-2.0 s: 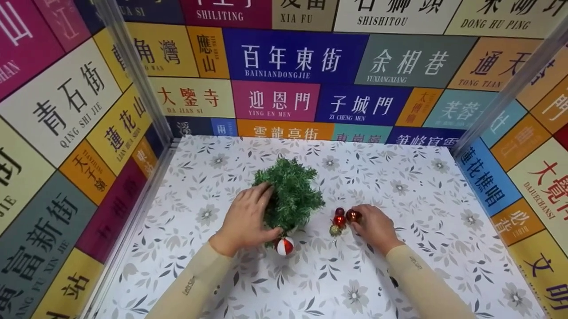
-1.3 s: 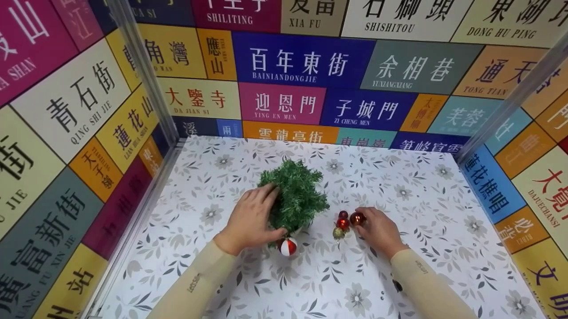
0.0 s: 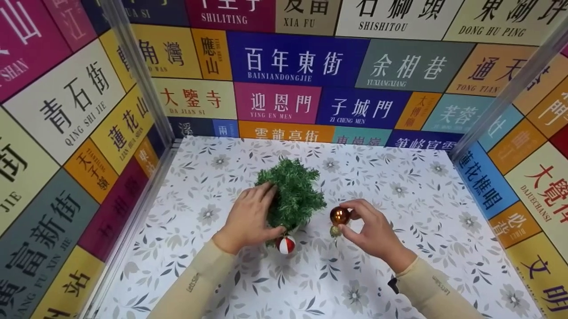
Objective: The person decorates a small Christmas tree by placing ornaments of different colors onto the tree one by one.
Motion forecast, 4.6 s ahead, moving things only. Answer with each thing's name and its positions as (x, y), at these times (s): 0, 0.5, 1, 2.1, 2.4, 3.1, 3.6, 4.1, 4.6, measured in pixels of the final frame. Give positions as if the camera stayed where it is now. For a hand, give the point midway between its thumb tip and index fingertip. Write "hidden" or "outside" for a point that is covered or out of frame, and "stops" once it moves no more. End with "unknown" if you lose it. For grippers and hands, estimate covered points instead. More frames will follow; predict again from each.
shiny copper ball ornament: (340, 216) (324, 221) (318, 222) (309, 222) (309, 221) (305, 231) (289, 241) stops
left hand: (286, 202) (286, 201) (286, 202) (291, 219) (294, 220) (289, 219) stops
right hand: (345, 212) (330, 218) (323, 217) (316, 219) (316, 218) (314, 224) (310, 226) (295, 224) (296, 221)

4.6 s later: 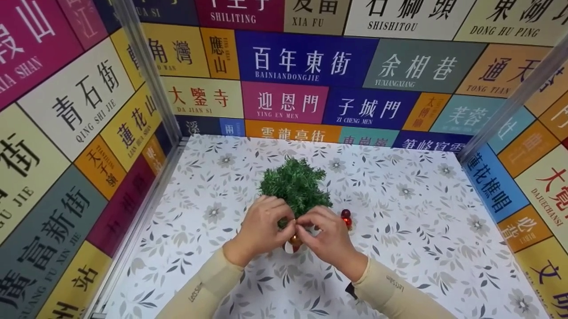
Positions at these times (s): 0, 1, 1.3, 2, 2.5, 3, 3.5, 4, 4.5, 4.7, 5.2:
shiny copper ball ornament: (296, 240) (300, 234) (301, 232) (299, 235) (301, 234) (306, 234) stops
left hand: (297, 216) (293, 204) (294, 204) (296, 209) (297, 210) (293, 198) (289, 202) stops
right hand: (302, 221) (309, 210) (310, 211) (309, 212) (309, 212) (323, 215) (342, 219) (359, 222) (351, 226) (347, 226) (345, 226)

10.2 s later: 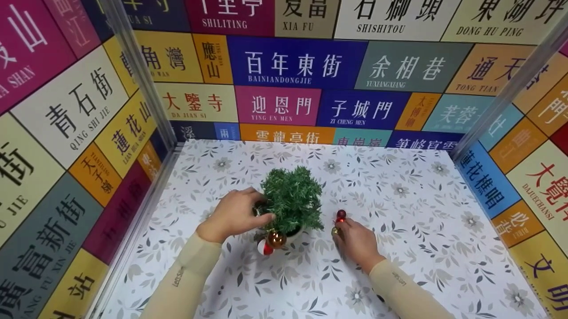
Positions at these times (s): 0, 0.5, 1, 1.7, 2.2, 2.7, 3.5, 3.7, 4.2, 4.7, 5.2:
small glittery gold ball ornament: (335, 231) (336, 232) (336, 232) (335, 230) (327, 228) (318, 226) (315, 226) (315, 226) (305, 239) hidden hidden
left hand: (276, 204) (277, 204) (277, 204) (279, 200) (290, 205) (306, 230) (304, 223) (301, 224) (305, 226) stops
right hand: (340, 227) (341, 228) (340, 228) (340, 226) (332, 224) (325, 221) (321, 222) (323, 222) (316, 232) (309, 233) (309, 231)

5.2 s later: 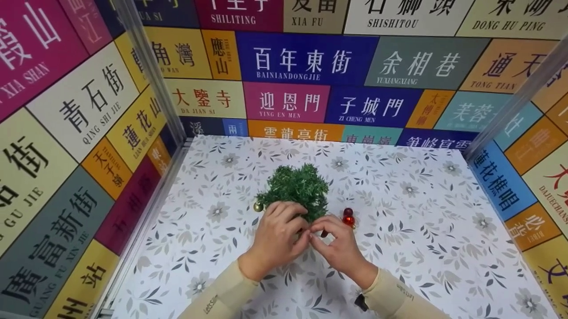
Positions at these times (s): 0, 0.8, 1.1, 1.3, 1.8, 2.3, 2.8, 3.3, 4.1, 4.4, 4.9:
left hand: (313, 223) (298, 218) (297, 212) (297, 211) (297, 213) (298, 212) (298, 211) (298, 211) (304, 212) (303, 212) (299, 216)
right hand: (314, 229) (312, 219) (310, 215) (311, 214) (310, 218) (312, 214) (310, 216) (311, 216) (322, 221) (333, 223) (308, 219)

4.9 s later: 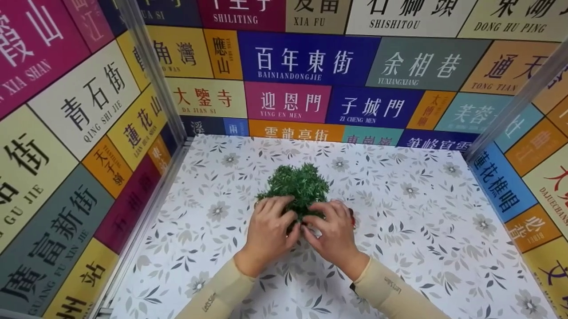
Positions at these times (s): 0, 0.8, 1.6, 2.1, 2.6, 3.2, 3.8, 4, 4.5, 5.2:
right hand: (309, 218) (310, 216) (310, 216) (309, 219) (316, 218) (368, 221) (354, 216) stops

